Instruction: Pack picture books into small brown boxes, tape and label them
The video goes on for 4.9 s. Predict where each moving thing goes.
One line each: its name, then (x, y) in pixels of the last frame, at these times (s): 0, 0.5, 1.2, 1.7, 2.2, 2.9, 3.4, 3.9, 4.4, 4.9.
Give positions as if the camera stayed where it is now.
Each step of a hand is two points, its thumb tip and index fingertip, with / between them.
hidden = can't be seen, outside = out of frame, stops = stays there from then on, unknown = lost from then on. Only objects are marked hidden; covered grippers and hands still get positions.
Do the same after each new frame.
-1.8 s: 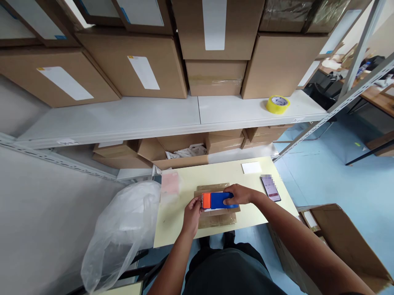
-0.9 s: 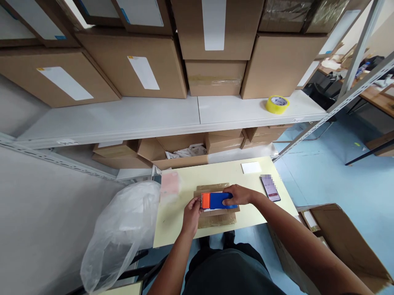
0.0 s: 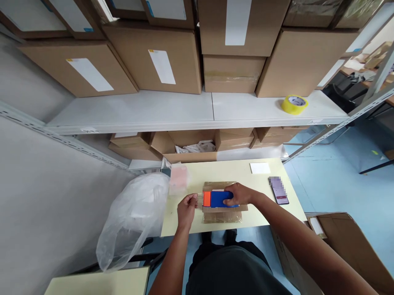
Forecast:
small brown cardboard box: (222, 210) (222, 210) (223, 209) (224, 208) (224, 202) stops
blue and orange tape dispenser: (220, 199) (215, 198) (215, 198) (217, 196) (247, 196) (259, 198) (271, 197) (260, 198) (261, 188) (261, 190)
left hand: (197, 195)/(198, 195) (201, 197)/(202, 197) (212, 209)/(207, 196) (210, 203)/(206, 187) (210, 202)/(207, 186) (224, 211)/(224, 187) (222, 211)/(226, 191) stops
right hand: (225, 204)/(226, 200) (216, 202)/(221, 197) (213, 202)/(221, 197) (216, 201)/(223, 196) (250, 199)/(253, 197) (262, 202)/(266, 199) (275, 200)/(278, 198) (259, 201)/(263, 196) (261, 195)/(260, 193) (238, 205)/(242, 189)

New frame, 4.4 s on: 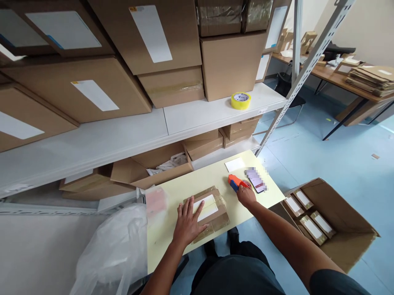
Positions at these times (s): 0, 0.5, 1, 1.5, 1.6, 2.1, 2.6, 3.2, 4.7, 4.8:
small brown cardboard box: (206, 211) (204, 210) (202, 213) (194, 200) (197, 203) (201, 210) (201, 209) (200, 208) (196, 207) (196, 207)
pink book in translucent sleeve: (156, 202) (156, 202) (156, 202) (156, 202) (156, 202) (156, 202) (156, 202) (156, 202) (133, 217) (117, 222)
left hand: (206, 222)/(203, 201) (207, 223)/(204, 202) (185, 221)/(177, 214) (170, 225)/(176, 217) (176, 225)/(181, 221) (185, 225)/(186, 219) (179, 225)/(186, 222) (177, 217)/(181, 214) (133, 221)/(136, 218) (121, 227)/(122, 221)
right hand: (240, 191)/(239, 190) (218, 210)/(219, 192) (221, 207)/(221, 197) (222, 201)/(220, 198) (223, 204)/(221, 202) (223, 212)/(221, 207) (225, 204)/(223, 206) (223, 196)/(221, 189) (122, 220)/(127, 217) (126, 223)/(132, 216)

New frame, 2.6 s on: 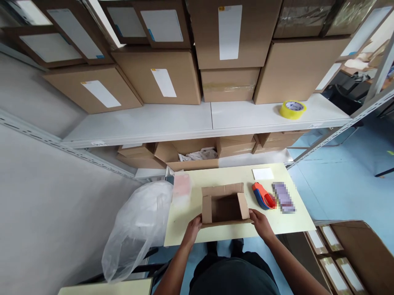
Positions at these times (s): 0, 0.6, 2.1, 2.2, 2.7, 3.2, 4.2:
small brown cardboard box: (225, 206) (225, 205) (222, 203) (222, 203) (224, 205) (224, 198) (221, 198)
pink book in translucent sleeve: (182, 184) (182, 184) (166, 192) (156, 192) (220, 196) stops
left hand: (201, 214)/(206, 213) (202, 205)/(204, 204) (166, 195)/(167, 193) (159, 197)/(158, 192) (215, 197)/(221, 191) unknown
right hand: (249, 210)/(245, 211) (248, 202)/(246, 194) (159, 192)/(162, 190) (164, 196)/(167, 191) (252, 202)/(249, 194) (253, 201)/(250, 194) (240, 204)/(243, 183)

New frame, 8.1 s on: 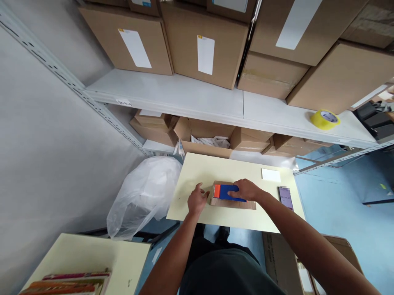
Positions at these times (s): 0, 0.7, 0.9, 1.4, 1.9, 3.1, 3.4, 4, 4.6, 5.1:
small brown cardboard box: (233, 200) (233, 200) (232, 199) (230, 194) (231, 194) (231, 195) (232, 195) (231, 195) (214, 193) (226, 194)
blue and orange tape dispenser: (228, 192) (229, 193) (235, 193) (262, 197) (264, 198) (271, 203) (269, 197) (274, 200) (270, 197) (262, 190)
left hand: (207, 191)/(204, 185) (224, 199)/(219, 177) (222, 199)/(219, 178) (226, 204)/(226, 181) (234, 207)/(239, 186) (232, 206)/(239, 189) (232, 206)/(238, 189) (231, 206)/(238, 190) (218, 183)/(215, 181) (236, 176)/(235, 166)
right hand: (228, 194)/(235, 194) (228, 194)/(234, 192) (234, 196)/(240, 193) (261, 198)/(267, 199) (265, 200)/(268, 201) (269, 202)/(272, 203) (270, 204)/(267, 201) (244, 203)/(253, 190) (268, 205)/(267, 200) (262, 201)/(259, 199)

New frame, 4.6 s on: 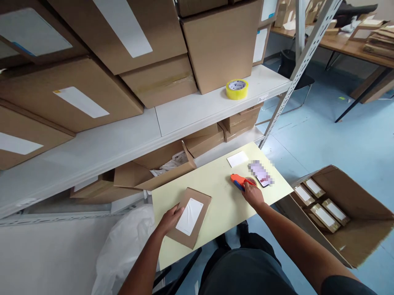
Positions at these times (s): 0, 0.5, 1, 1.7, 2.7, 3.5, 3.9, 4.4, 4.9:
blue and orange tape dispenser: (243, 183) (220, 190) (219, 204) (233, 204) (232, 210) (226, 211) (226, 211) (217, 199) (231, 232)
left hand: (184, 207)/(186, 204) (187, 196)/(186, 184) (204, 196)/(209, 197) (207, 187)/(208, 189) (209, 191)/(208, 192) (206, 188)/(205, 187) (208, 204)/(205, 200) (190, 187)/(189, 192) (182, 189)/(182, 194)
right hand: (245, 190)/(244, 186) (227, 199)/(225, 197) (228, 217)/(224, 209) (236, 199)/(241, 209) (233, 204)/(238, 215) (228, 203)/(225, 209) (229, 202)/(224, 208) (218, 192)/(217, 197) (232, 222)/(232, 230)

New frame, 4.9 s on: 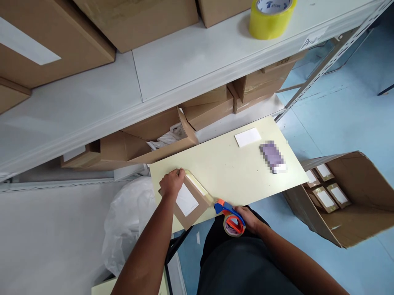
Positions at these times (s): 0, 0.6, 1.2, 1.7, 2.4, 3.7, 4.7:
small brown cardboard box: (188, 199) (184, 194) (183, 194) (180, 195) (189, 189) (185, 190) (184, 193)
blue and orange tape dispenser: (231, 218) (232, 196) (229, 215) (232, 213) (232, 220) (231, 213) (208, 230)
left hand: (179, 169)/(180, 173) (211, 186)/(210, 180) (196, 170)/(197, 167) (209, 200)/(213, 189) (191, 161)/(194, 161) (201, 168)/(201, 167) (201, 167)/(202, 167)
right hand: (234, 206)/(232, 214) (234, 186)/(230, 191) (231, 203)/(228, 209) (234, 202)/(229, 205) (234, 207)/(233, 217) (235, 203)/(231, 209) (201, 206)/(201, 210)

